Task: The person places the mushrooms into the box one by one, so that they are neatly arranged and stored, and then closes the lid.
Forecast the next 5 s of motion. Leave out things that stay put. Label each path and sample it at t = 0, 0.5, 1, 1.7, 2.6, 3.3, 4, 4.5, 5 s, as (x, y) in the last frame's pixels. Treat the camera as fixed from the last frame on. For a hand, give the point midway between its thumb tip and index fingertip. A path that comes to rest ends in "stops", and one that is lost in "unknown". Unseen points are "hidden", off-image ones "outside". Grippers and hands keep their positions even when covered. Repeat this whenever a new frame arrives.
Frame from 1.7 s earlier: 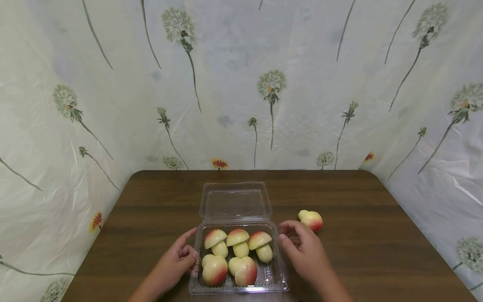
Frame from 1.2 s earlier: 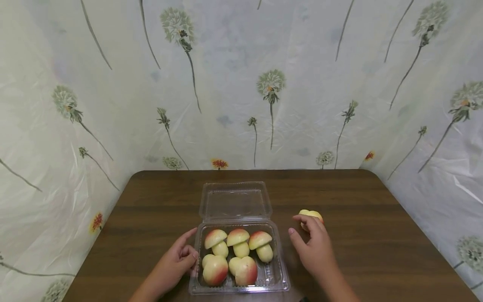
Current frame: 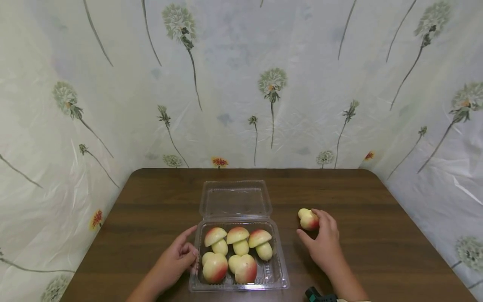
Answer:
red and yellow toy mushroom: (309, 219) (309, 219) (309, 219) (309, 218) (308, 220) (307, 221) (303, 220) (300, 221) (296, 223)

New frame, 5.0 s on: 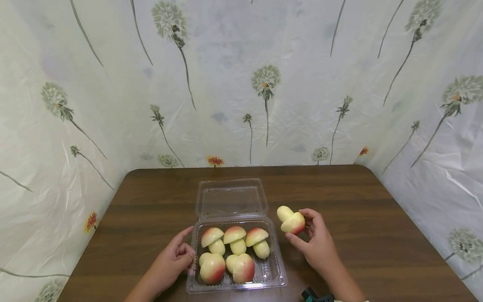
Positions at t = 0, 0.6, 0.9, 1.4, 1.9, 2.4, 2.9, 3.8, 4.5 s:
red and yellow toy mushroom: (291, 221) (284, 225) (281, 229) (275, 236) (273, 240) (270, 246) (268, 252) (265, 256) (263, 257)
right hand: (301, 221) (295, 225) (291, 229) (285, 235) (282, 239) (278, 245) (276, 251) (273, 255) (271, 255)

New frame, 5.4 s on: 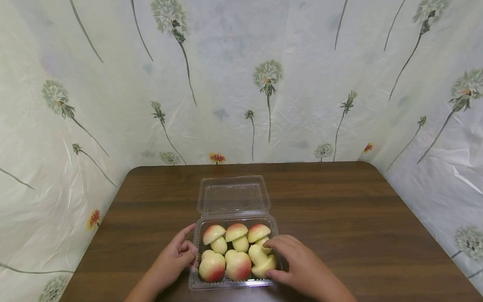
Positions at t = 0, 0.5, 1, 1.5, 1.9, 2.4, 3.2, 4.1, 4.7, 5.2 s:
left hand: (208, 233) (208, 233) (208, 233) (208, 234) (208, 233) (209, 234) (203, 227) (208, 217) (210, 224) (212, 229)
right hand: (273, 255) (268, 258) (263, 261) (262, 262) (263, 255) (265, 250) (296, 221) (280, 185) (276, 185) (278, 178)

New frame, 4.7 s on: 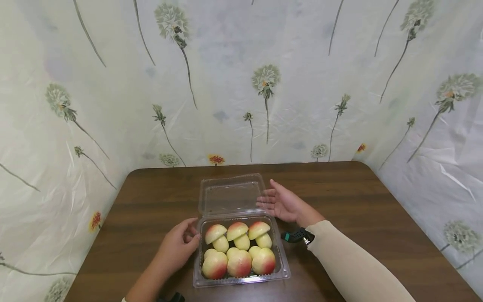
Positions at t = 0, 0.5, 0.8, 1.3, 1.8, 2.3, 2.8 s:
clear plastic clamshell box: (238, 233) (238, 231) (238, 231) (240, 242) (242, 250) stops
left hand: (211, 224) (213, 229) (213, 230) (213, 232) (213, 235) (210, 241) (209, 282)
right hand: (275, 185) (276, 178) (280, 175) (285, 192) (287, 226) (286, 240) (289, 247)

